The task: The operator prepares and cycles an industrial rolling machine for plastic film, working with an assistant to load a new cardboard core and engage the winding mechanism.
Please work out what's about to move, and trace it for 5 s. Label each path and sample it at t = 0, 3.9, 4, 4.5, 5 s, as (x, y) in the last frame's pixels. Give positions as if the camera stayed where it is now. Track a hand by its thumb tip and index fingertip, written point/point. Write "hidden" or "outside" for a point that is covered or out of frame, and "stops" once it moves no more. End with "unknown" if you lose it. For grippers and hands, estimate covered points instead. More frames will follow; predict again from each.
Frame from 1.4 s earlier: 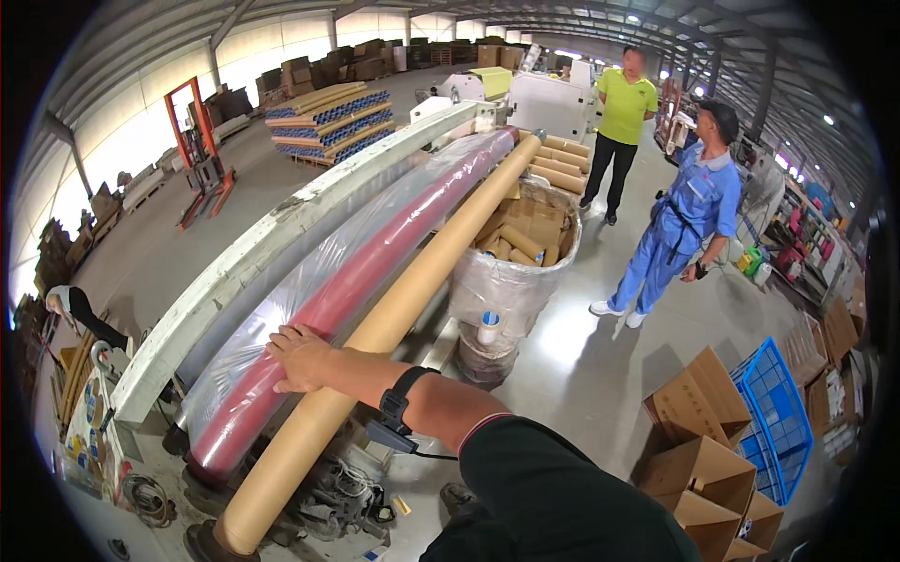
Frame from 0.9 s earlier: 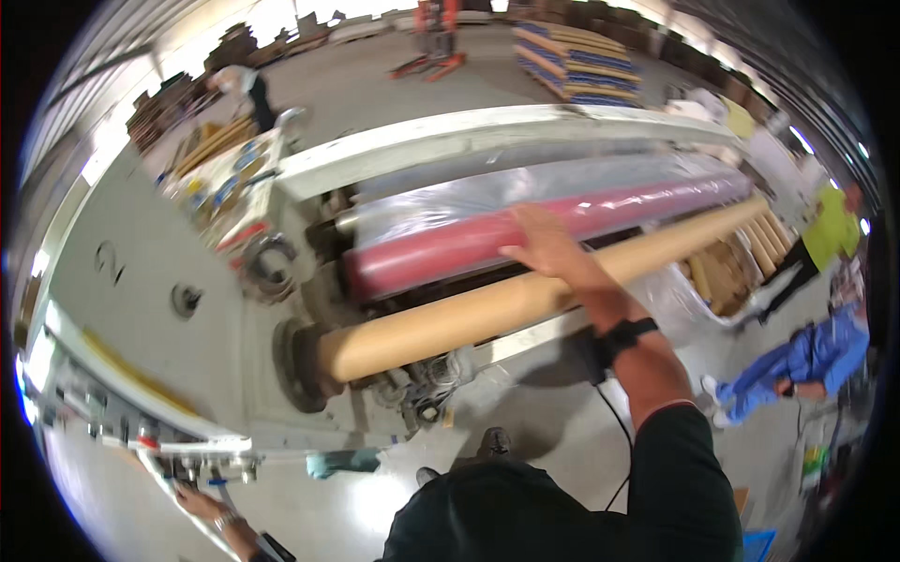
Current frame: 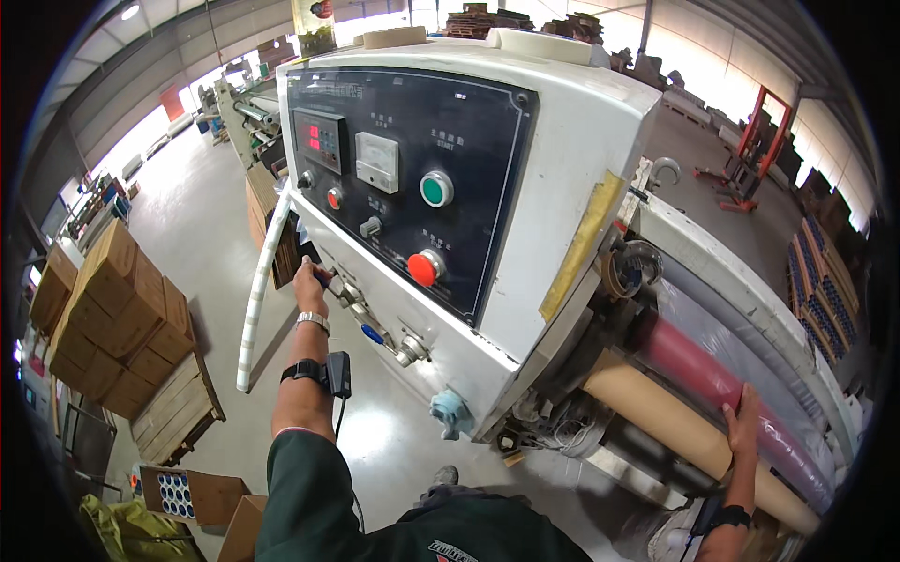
long brown cardboard core: (696, 438) (718, 441) (720, 442) (784, 499) (791, 507)
clear plastic film sheet: (731, 358) (782, 381) (783, 383) (820, 458) (823, 457)
left hand: (305, 256)/(320, 270) (536, 461)/(555, 442) (554, 460)/(576, 441) (656, 377)/(640, 362) (637, 359)/(617, 353)
right hand: (727, 409)/(747, 384) (694, 443)/(676, 426) (693, 443)/(676, 426) (757, 495)/(749, 479) (777, 506)/(775, 496)

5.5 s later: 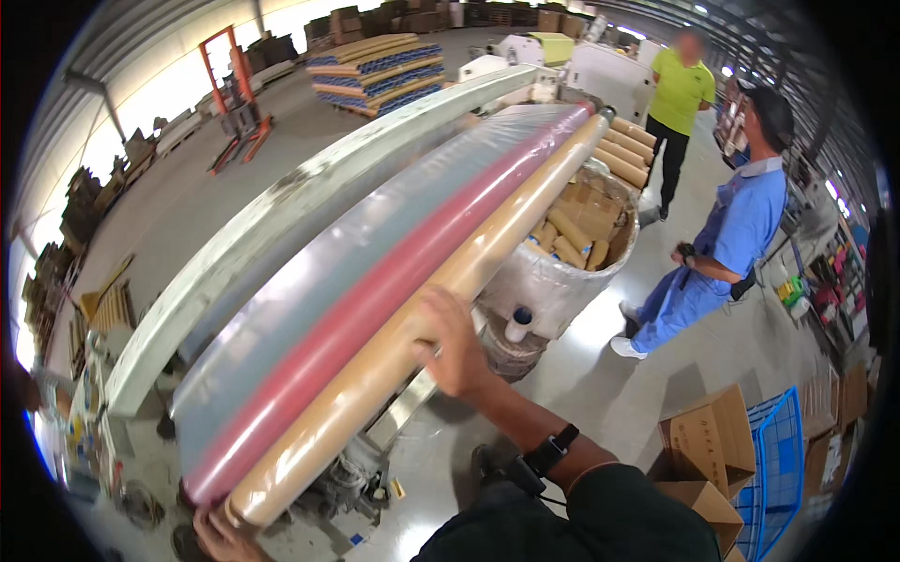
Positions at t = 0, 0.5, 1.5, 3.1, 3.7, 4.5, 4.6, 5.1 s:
long brown cardboard core: (447, 288) (227, 539) outside stops
clear plastic film sheet: (373, 239) (135, 555) hidden hidden hidden hidden hidden hidden
left hand: (218, 505)/(206, 506) outside unknown
right hand: (417, 348)/(426, 299) (260, 523)/(222, 483) outside outside/(441, 551) (465, 556)/(461, 548) (484, 558)/(485, 551) outside/(476, 556) (481, 549)/(480, 544)

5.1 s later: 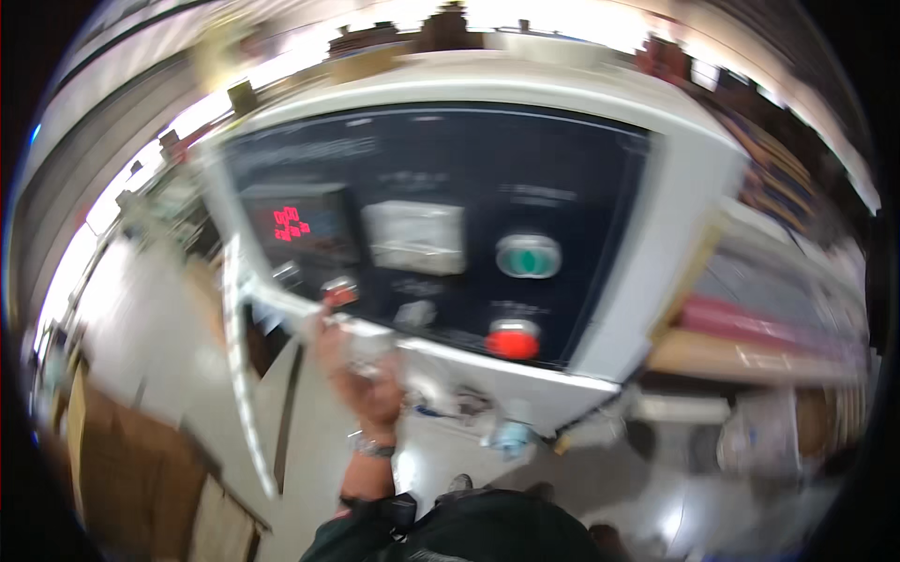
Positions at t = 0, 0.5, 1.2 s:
long brown cardboard core: (752, 360) (758, 341) (748, 339)
left hand: (384, 353)/(339, 328) (401, 349)/(353, 313) (420, 357)/(350, 311)
right hand: (591, 530)/(590, 527) (692, 354)/(712, 320) (663, 269)/(667, 244)

